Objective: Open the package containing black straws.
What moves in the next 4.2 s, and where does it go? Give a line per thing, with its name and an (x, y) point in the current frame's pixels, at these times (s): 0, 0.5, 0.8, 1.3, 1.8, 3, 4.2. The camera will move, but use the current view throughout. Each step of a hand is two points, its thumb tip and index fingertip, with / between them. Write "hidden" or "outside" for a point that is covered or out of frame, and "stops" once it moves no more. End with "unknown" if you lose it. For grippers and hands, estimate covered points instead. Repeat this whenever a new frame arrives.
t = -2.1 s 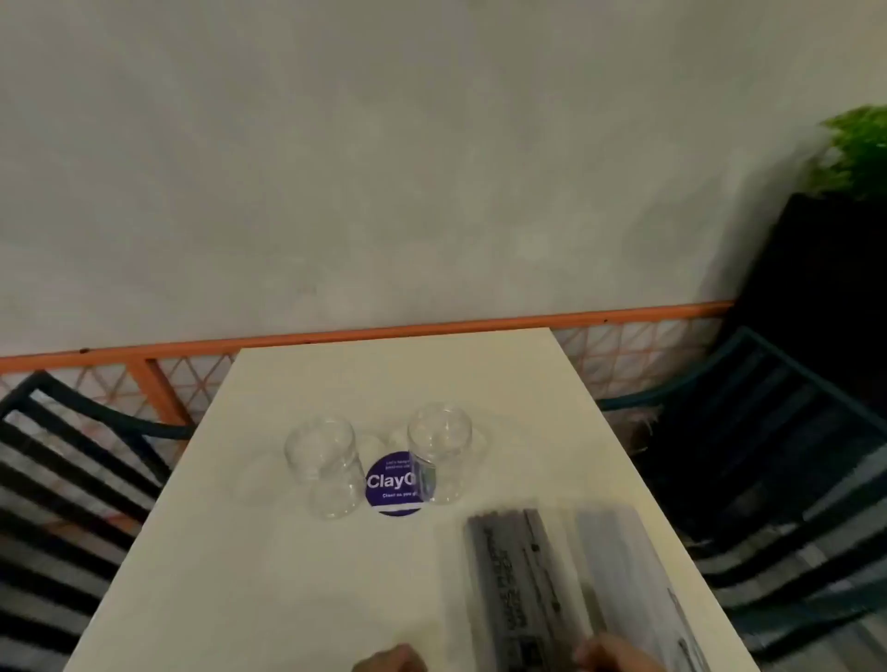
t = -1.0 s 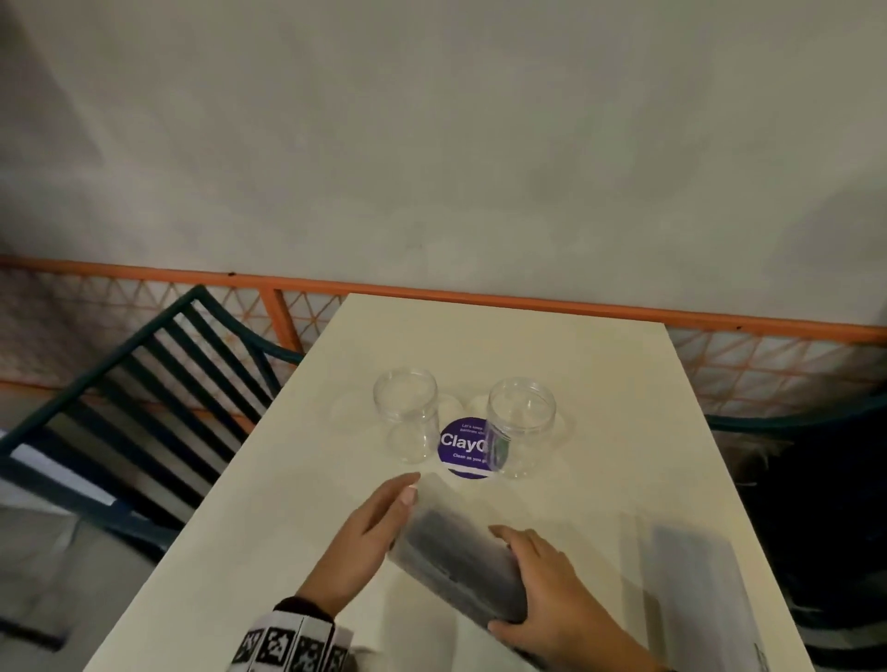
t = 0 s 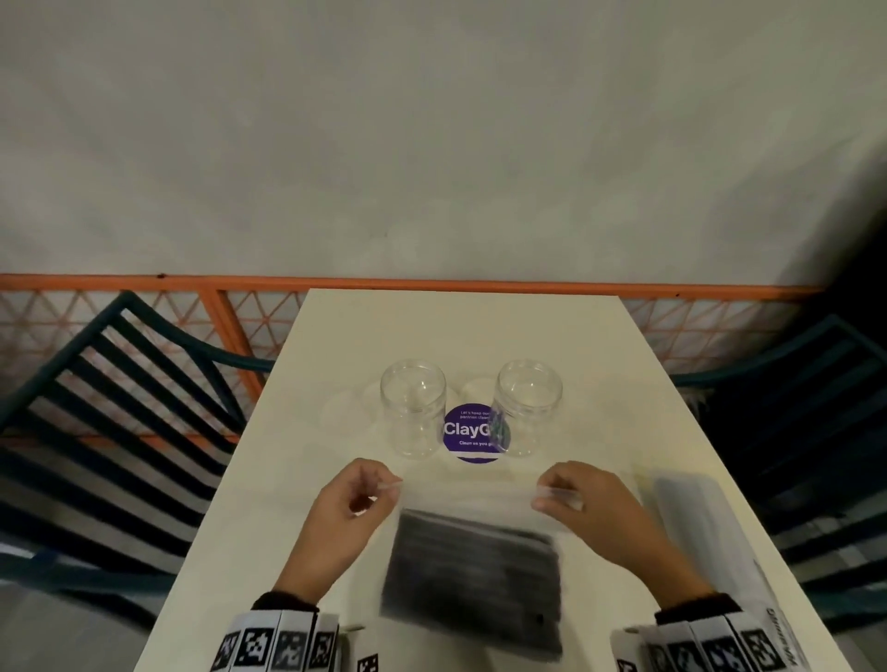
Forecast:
frosted plastic bag: (471, 561) (470, 566) (468, 562) (466, 545) (454, 538) (455, 535) (462, 537)
bundle of black straws: (474, 582) (472, 595) (470, 595) (479, 591) (455, 582) (452, 580) (464, 583)
left hand: (396, 491)/(396, 489) (426, 477)/(411, 440) (432, 472)/(418, 425) (373, 454)/(342, 410) (380, 461)/(373, 454) (382, 471)/(400, 474) (380, 491)/(382, 501)
right hand: (528, 499)/(539, 499) (430, 477)/(426, 465) (434, 478)/(431, 472) (522, 476)/(519, 479) (559, 474)/(568, 477) (529, 481)/(527, 485) (543, 471)/(538, 482)

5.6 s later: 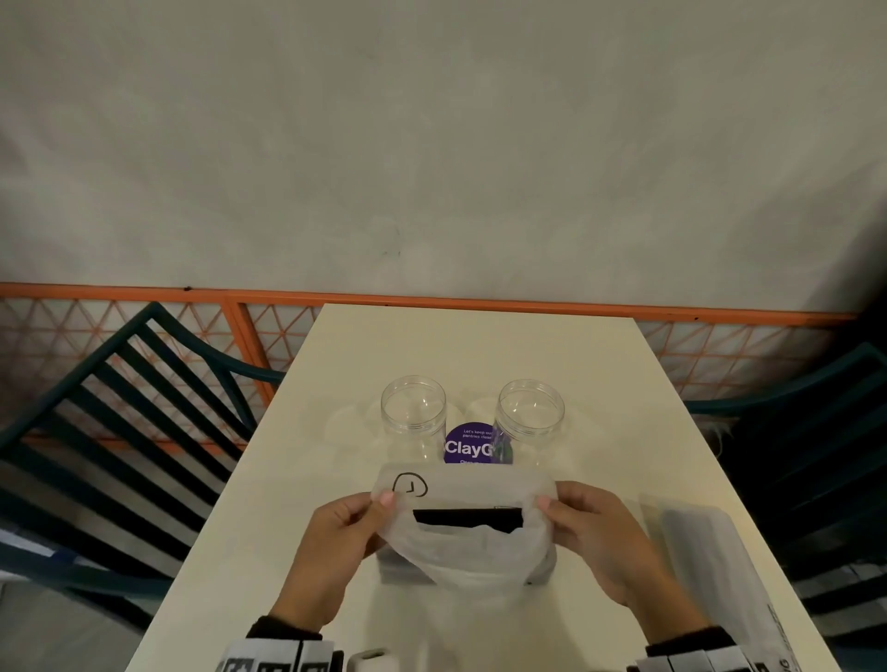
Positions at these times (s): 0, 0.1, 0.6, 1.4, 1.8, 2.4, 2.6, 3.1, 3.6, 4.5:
left hand: (392, 494)/(409, 506) (390, 493)/(413, 512) (398, 501)/(406, 501) (378, 519)/(390, 524) (398, 533)/(382, 534) (380, 524)/(377, 532) (382, 516)/(394, 522) (381, 530)/(382, 533) (417, 536)/(413, 540) (413, 519)/(408, 501)
right hand: (540, 501)/(526, 499) (534, 505)/(516, 495) (549, 513)/(553, 488) (554, 521)/(569, 517) (584, 538)/(580, 521) (557, 522)/(558, 513) (545, 531)/(551, 515) (581, 510)/(616, 519) (553, 519)/(527, 532) (514, 529)/(501, 507)

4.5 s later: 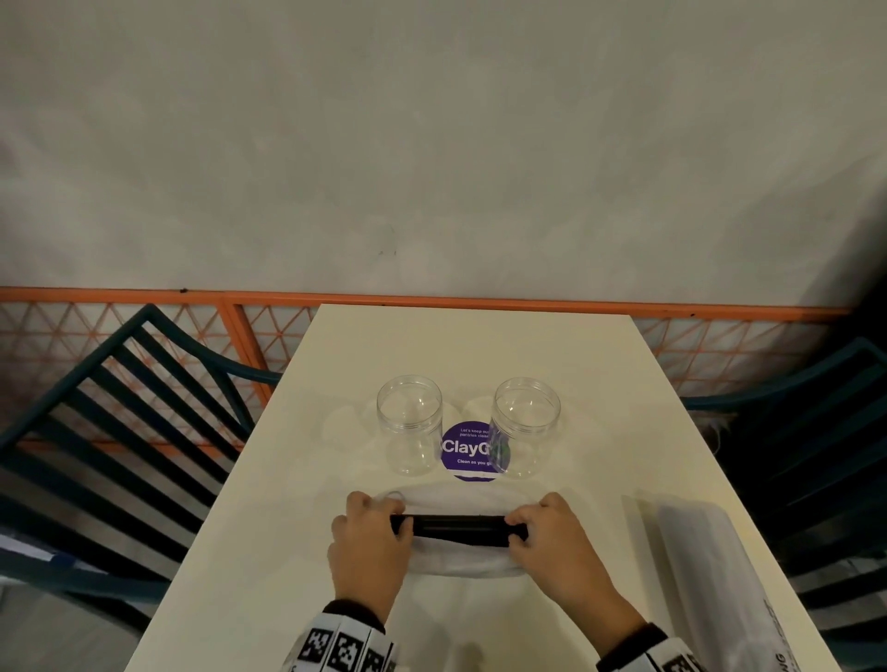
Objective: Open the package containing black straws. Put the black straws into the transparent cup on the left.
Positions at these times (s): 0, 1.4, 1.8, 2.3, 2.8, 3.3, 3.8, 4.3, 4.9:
frosted plastic bag: (462, 547) (459, 528) (465, 537) (449, 554) (461, 524) (457, 523) (444, 540) (437, 552) (437, 555)
bundle of black straws: (462, 529) (448, 528) (454, 541) (459, 550) (489, 517) (493, 505) (484, 504) (461, 503) (437, 501)
left hand: (409, 518)/(404, 500) (397, 501)/(389, 443) (391, 509)/(392, 495) (403, 527)/(402, 481) (414, 494)/(418, 481) (418, 492)/(404, 511) (414, 496)/(412, 495) (400, 478)/(419, 463) (361, 476)/(381, 461)
right hand: (510, 527)/(498, 505) (471, 511)/(459, 489) (478, 526)/(476, 474) (473, 547)/(472, 487) (484, 530)/(486, 486) (471, 525)/(473, 468) (461, 522)/(472, 465) (443, 544)/(454, 469) (470, 579)/(457, 504)

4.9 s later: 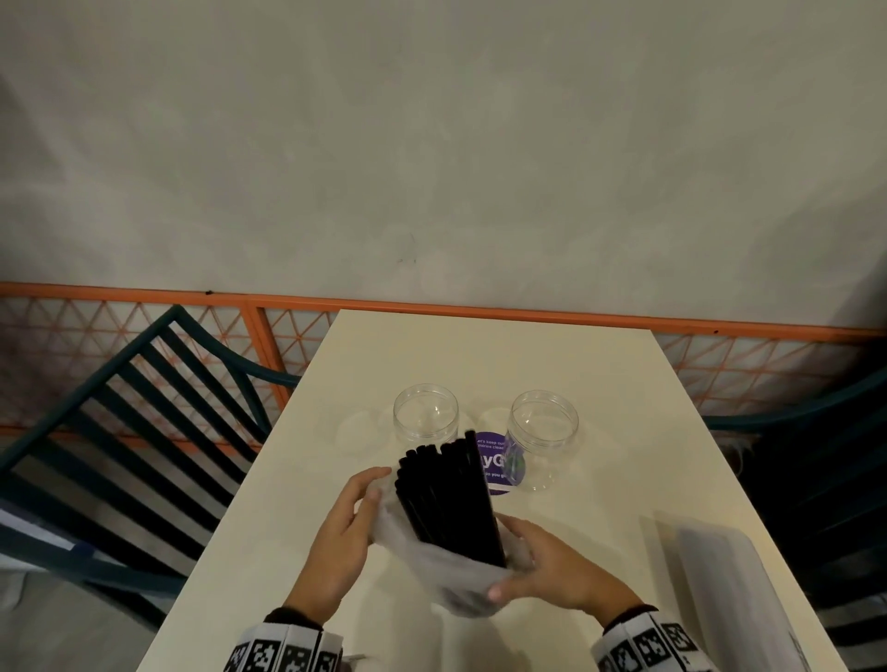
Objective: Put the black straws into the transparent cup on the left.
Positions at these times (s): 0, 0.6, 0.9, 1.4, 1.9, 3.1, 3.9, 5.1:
frosted plastic bag: (450, 568) (469, 557) (465, 547) (467, 537) (481, 546) (494, 558) (526, 466) (483, 315)
bundle of black straws: (452, 513) (456, 492) (453, 476) (454, 471) (473, 473) (503, 499) (473, 446) (433, 376)
left hand: (377, 484)/(397, 469) (436, 525)/(405, 518) (434, 508)/(407, 510) (459, 520)/(427, 525) (476, 546)/(478, 531) (514, 464)/(488, 457) (432, 406)/(447, 384) (453, 418)/(403, 385)
right hand: (483, 595)/(471, 517) (513, 523)/(525, 523) (494, 521)/(505, 516) (493, 503)/(488, 492) (499, 517)/(515, 504) (481, 568)/(498, 516) (506, 491)/(522, 423) (450, 378)/(433, 352)

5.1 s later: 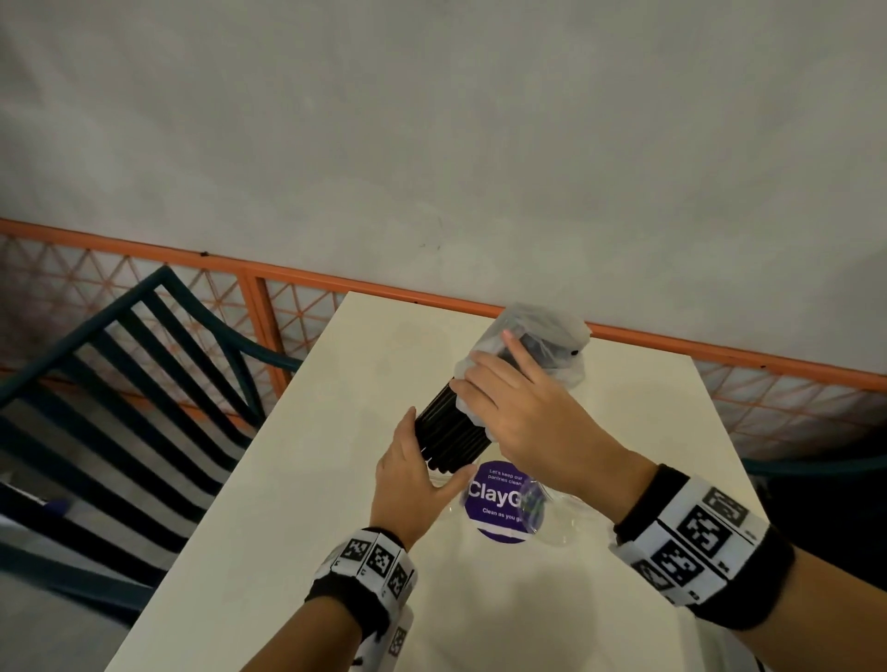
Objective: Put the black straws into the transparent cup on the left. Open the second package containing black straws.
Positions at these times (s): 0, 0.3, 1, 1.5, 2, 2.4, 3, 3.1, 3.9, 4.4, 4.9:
frosted plastic bag: (534, 349) (509, 343) (463, 384) (495, 368) hidden hidden outside outside outside outside outside
bundle of black straws: (460, 416) (459, 420) (453, 443) stops
left hand: (476, 465)/(417, 410) (477, 466)/(420, 414) (401, 423)/(400, 391) (391, 381)/(387, 379) (388, 547)/(394, 507) outside/(347, 662) (302, 665)/outside outside outside outside outside/(364, 671)
right hand: (482, 423)/(464, 387) (473, 413)/(452, 379) (473, 439)/(515, 389) (532, 412)/(574, 374) (512, 519)/(516, 484) (547, 626)/(570, 628) (511, 621)/(514, 619) (495, 653)/(482, 632) outside outside outside

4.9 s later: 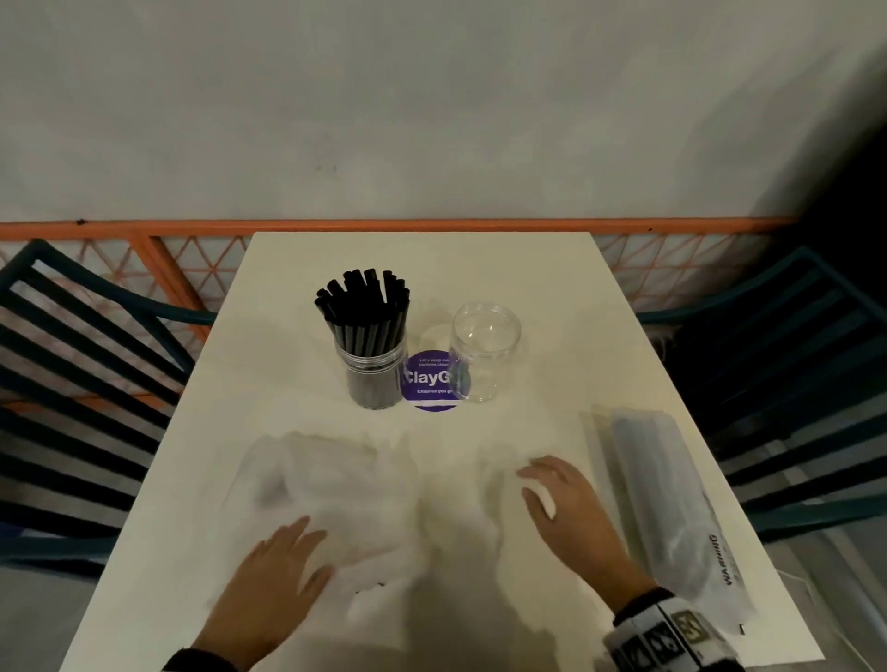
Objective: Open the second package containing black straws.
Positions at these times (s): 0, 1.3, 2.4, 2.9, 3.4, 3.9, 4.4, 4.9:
frosted plastic bag: (326, 515) (530, 538) stops
black-zippered bag of straws: (672, 506) (584, 509) (543, 514) (593, 520) (591, 508) (587, 516) (572, 501) (596, 439)
left hand: (341, 564)/(330, 523) (507, 448)/(516, 444) (438, 427)/(418, 404) (654, 419)/(646, 424) (462, 403)/(463, 405) (483, 418)/(488, 411) (475, 433)/(470, 425) (544, 354)/(527, 354)
right hand: (516, 490)/(513, 480) (571, 457)/(557, 435) (626, 428)/(630, 422) (660, 427)/(642, 422) (716, 392)/(720, 390) (675, 409)/(697, 392) (653, 383)/(651, 385) (692, 334)/(722, 319)

